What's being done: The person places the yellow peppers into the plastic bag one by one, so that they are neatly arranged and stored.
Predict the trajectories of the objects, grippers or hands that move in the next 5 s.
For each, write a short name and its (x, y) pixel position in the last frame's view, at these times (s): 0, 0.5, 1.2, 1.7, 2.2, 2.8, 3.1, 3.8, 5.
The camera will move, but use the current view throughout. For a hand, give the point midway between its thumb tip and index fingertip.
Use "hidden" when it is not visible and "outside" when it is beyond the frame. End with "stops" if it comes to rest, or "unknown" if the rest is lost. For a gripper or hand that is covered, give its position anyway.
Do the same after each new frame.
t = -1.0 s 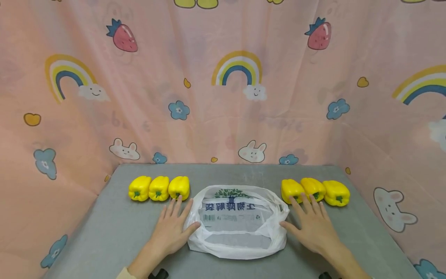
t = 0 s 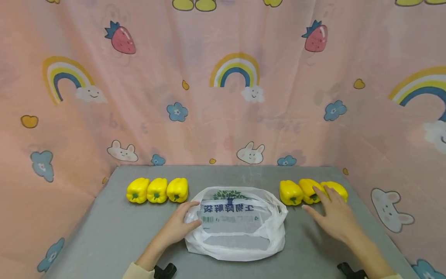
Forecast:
yellow bell pepper: (336, 191) (336, 191) (334, 193) (333, 193) (335, 193) (337, 187) (336, 183) (318, 180) (273, 189)
right hand: (314, 195) (324, 187) (334, 180) (338, 182) (339, 184) (341, 178) (340, 174) (322, 173) (276, 182)

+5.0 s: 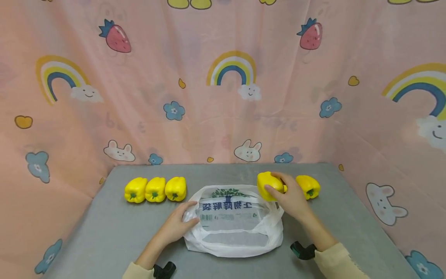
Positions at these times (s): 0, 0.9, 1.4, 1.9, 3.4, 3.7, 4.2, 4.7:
yellow bell pepper: (270, 186) (242, 194) (228, 198) (218, 200) (209, 201) stops
right hand: (274, 179) (245, 188) (230, 192) (221, 192) (236, 193) (245, 190) (263, 179) (286, 174)

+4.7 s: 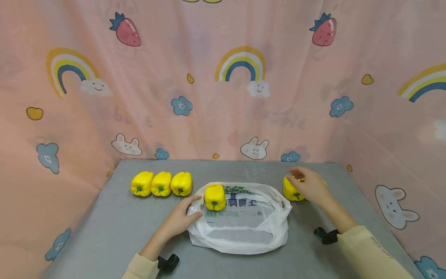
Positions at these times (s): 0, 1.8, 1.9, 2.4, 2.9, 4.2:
yellow bell pepper: hidden (315, 188) (316, 188) (316, 189) (319, 191) (300, 179)
right hand: (293, 173) (318, 180) (319, 181) (320, 182) (322, 183) (304, 171)

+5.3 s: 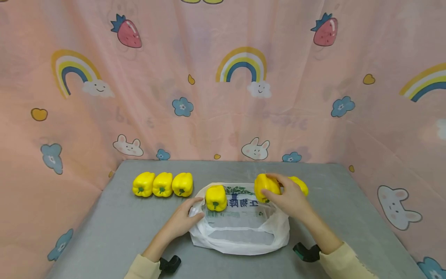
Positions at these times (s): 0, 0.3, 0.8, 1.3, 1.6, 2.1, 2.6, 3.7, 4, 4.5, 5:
yellow bell pepper: (267, 188) (260, 189) (251, 191) (242, 197) (240, 196) stops
right hand: (270, 182) (264, 184) (254, 186) (244, 191) (242, 190) (239, 188) (240, 188) (270, 178) (282, 174) (297, 173) (299, 178)

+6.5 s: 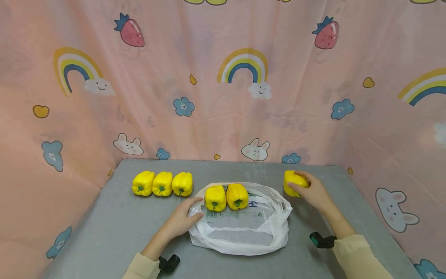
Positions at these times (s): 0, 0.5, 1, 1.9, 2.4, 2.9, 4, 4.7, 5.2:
yellow bell pepper: (295, 183) (290, 181) (279, 183) (264, 192) (260, 196) stops
right hand: (297, 176) (292, 175) (281, 178) (265, 186) (261, 190) (260, 192) (277, 191) (281, 200) (279, 205)

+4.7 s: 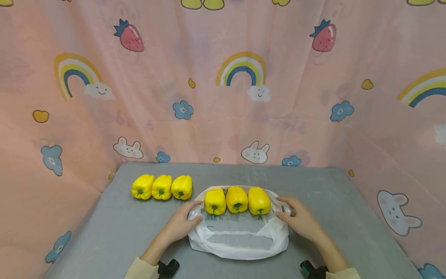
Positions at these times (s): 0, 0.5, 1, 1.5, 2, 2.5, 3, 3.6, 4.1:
left hand: (209, 208) (209, 207) (207, 204) (202, 200) (196, 189) (194, 180) (193, 176) (197, 180) (200, 181)

